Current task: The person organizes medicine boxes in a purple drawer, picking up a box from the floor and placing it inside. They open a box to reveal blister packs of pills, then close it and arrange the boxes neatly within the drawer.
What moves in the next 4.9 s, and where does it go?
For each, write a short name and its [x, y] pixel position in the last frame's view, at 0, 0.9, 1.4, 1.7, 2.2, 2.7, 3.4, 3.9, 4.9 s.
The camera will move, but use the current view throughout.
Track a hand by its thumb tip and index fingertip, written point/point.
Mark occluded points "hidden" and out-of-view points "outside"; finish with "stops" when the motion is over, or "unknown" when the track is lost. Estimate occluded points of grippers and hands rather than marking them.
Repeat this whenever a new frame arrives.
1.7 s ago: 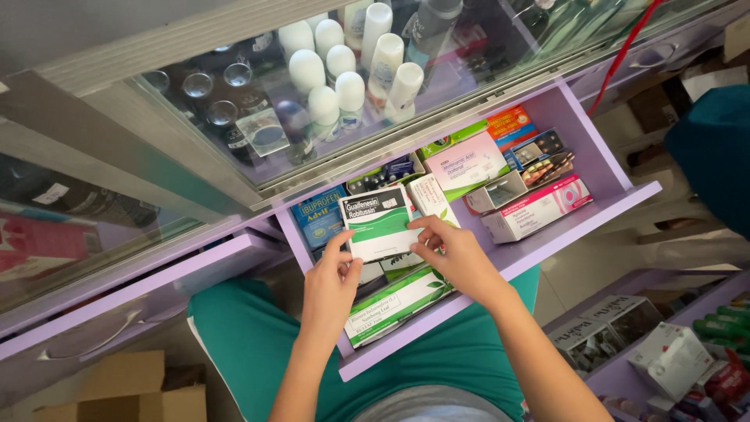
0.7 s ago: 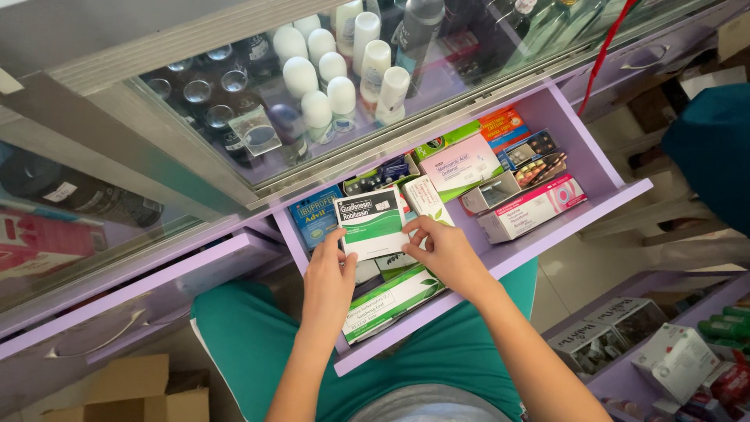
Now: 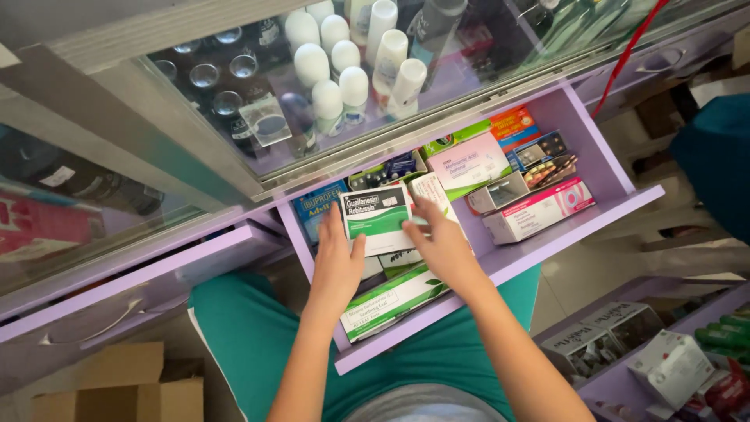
green, white and black Guaifenesin Robitussin box: [379, 220] [448, 207] [425, 221] [424, 220] [414, 215] [414, 215] [427, 205] [431, 210] [430, 212]
small open white medicine carton: [497, 193] [497, 193] [497, 193] [497, 193] [497, 193] [486, 188] [564, 171] [548, 158] [482, 138]
left hand: [362, 234]/[333, 201] [438, 231]/[407, 185] [419, 243]/[394, 214] [421, 244]/[394, 213] [475, 221]/[482, 191] [466, 224]/[460, 217] [468, 220]/[458, 169] [465, 238]/[453, 172] [462, 236]/[452, 171]
right hand: [406, 223]/[414, 202] [485, 208]/[480, 189] [466, 212]/[459, 190] [467, 211]/[457, 190] [521, 186]/[516, 157] [508, 196]/[496, 165] [585, 181]/[570, 149] [570, 173]/[562, 138] [494, 159]/[481, 117]

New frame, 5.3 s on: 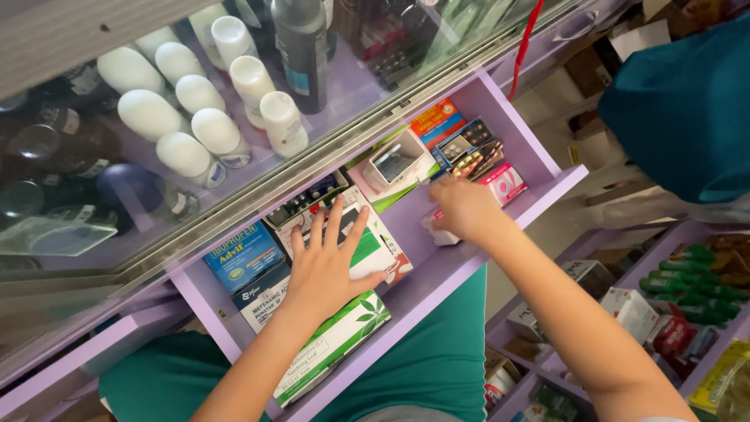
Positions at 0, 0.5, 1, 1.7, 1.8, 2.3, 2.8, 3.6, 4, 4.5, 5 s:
green, white and black Guaifenesin Robitussin box: [354, 244] [353, 238] [351, 245] [314, 276] [314, 280] [313, 282] [319, 290] [328, 301] [329, 302] [331, 304] [337, 301]
small open white medicine carton: [393, 161] [393, 161] [393, 161] [393, 161] [393, 161] [393, 161] [393, 161] [393, 161] [393, 161] [393, 161] [411, 209]
purple drawer: [391, 254] [391, 254] [391, 254] [391, 254] [391, 254] [394, 270] stops
left hand: [385, 276]/[363, 206] [378, 274]/[360, 202] [330, 246]/[295, 207] [295, 293]/[258, 271] [297, 295]/[258, 272] [298, 299]/[256, 277] [304, 308]/[262, 286] [312, 319]/[272, 298] [311, 320]/[271, 297] [340, 333]/[305, 285] [359, 344]/[327, 286]
right hand: [432, 224]/[436, 201] [414, 226]/[420, 211] [385, 244]/[382, 222] [340, 279]/[338, 252] [341, 280]/[341, 253] [340, 283]/[338, 255] [344, 292]/[340, 262] [352, 303]/[350, 274] [351, 303]/[352, 272] [404, 228]/[429, 186] [408, 220]/[432, 199]

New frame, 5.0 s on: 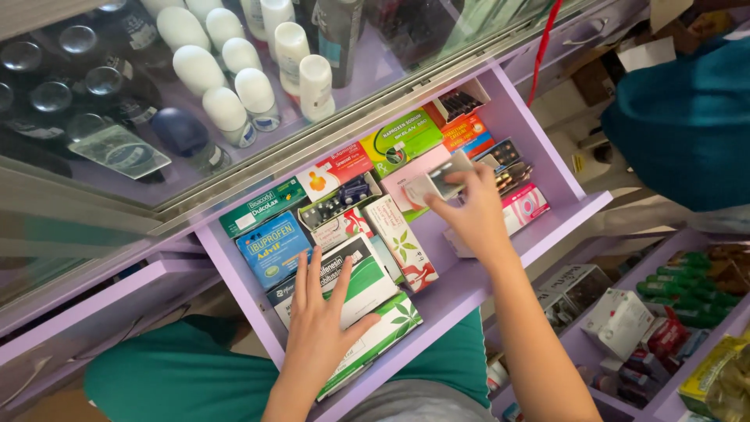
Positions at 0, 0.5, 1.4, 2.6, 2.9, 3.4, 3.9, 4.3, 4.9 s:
small open white medicine carton: [439, 181] [437, 203] [460, 210] [465, 203] [462, 210] stops
right hand: [429, 200]/[452, 181] [441, 237]/[455, 167] [452, 224]/[485, 182] [416, 248]/[437, 224] [403, 255]/[429, 245] [400, 258]/[425, 238] [416, 265]/[412, 255] [420, 288]/[430, 255] [422, 282]/[428, 251]

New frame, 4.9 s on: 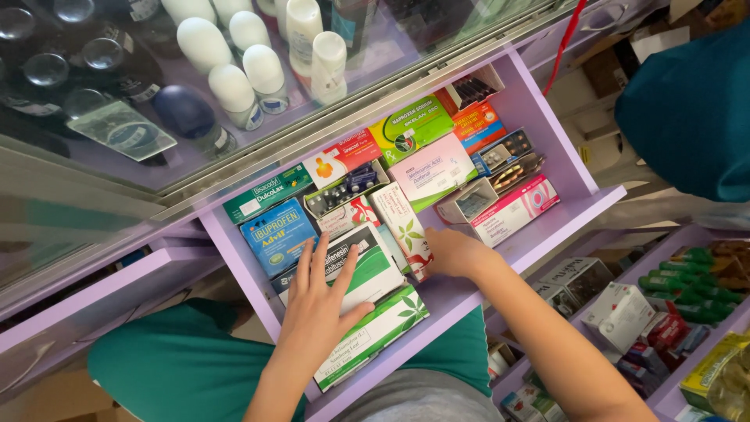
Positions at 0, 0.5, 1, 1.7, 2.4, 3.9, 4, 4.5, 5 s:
green, white and black Guaifenesin Robitussin box: [360, 267] [355, 267] [357, 265] [357, 264] [359, 263] [406, 235] [404, 244] stops
left hand: [372, 307]/[355, 247] [359, 312]/[354, 241] [360, 313]/[373, 249] [361, 310]/[375, 244] [361, 307]/[372, 245] [397, 270]/[377, 215] [387, 267]/[364, 235] [386, 284]/[367, 280] [384, 277]/[366, 285]
right hand: [427, 274]/[433, 243] [441, 250]/[440, 225] [443, 251]/[443, 229] [447, 256]/[450, 233] [443, 259]/[447, 236] [444, 250]/[451, 249] [445, 255]/[451, 254] [437, 266]/[448, 263] [432, 266]/[450, 258]

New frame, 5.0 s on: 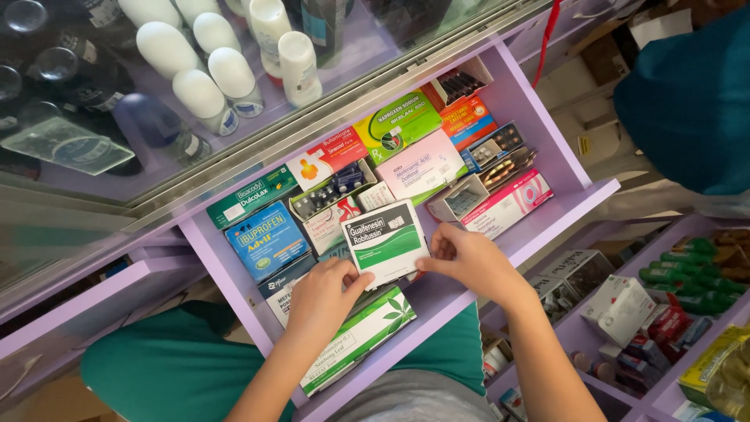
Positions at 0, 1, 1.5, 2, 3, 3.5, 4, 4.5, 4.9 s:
green, white and black Guaifenesin Robitussin box: [386, 243] [398, 223] [433, 171] [425, 166] [424, 166] [428, 165] [425, 161] [423, 164] [421, 167]
white and red leaf-print box: hidden hidden hidden hidden [394, 214] [402, 234] [395, 219] [398, 221] [395, 225]
left hand: [371, 277]/[353, 285] [369, 237]/[353, 203] [402, 181]/[387, 149] [396, 180]/[372, 154] [414, 253]/[421, 244] [428, 225]/[449, 173] [415, 234]/[427, 223] [407, 288]/[425, 250] [403, 288]/[419, 254]
right hand: [418, 265]/[438, 257] [422, 218]/[428, 193] [452, 167]/[459, 151] [441, 170]/[453, 146] [465, 158]/[465, 151] [450, 176]/[456, 149] [460, 162]/[463, 147] [460, 160]/[461, 152] [458, 166]/[459, 157]

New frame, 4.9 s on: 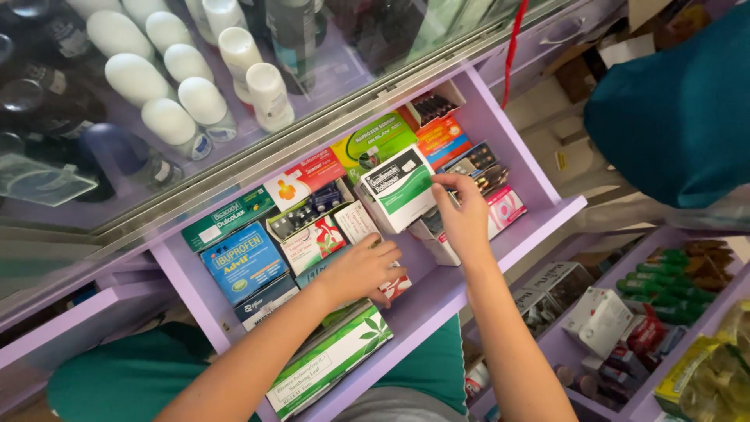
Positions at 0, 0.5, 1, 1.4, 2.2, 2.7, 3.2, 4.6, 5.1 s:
long green and white leaf-print box: [329, 359] [334, 342] [334, 307] [367, 304] [455, 258] [428, 255] [406, 311] [362, 340] [363, 338]
left hand: [386, 309]/[401, 274] [386, 306]/[391, 288] [353, 326]/[366, 271] [381, 303]/[354, 230] [342, 253]/[351, 238] [347, 258]/[350, 242] [364, 318]/[367, 263] [355, 352]/[345, 323] [353, 352]/[343, 323]
right hand: [436, 187]/[437, 179] [439, 187]/[439, 178] [439, 188]/[439, 180] [411, 260]/[406, 217] [487, 266]/[500, 227] [417, 269]/[449, 236] [465, 332]/[452, 276] [393, 225]/[422, 156] [389, 224]/[424, 163]

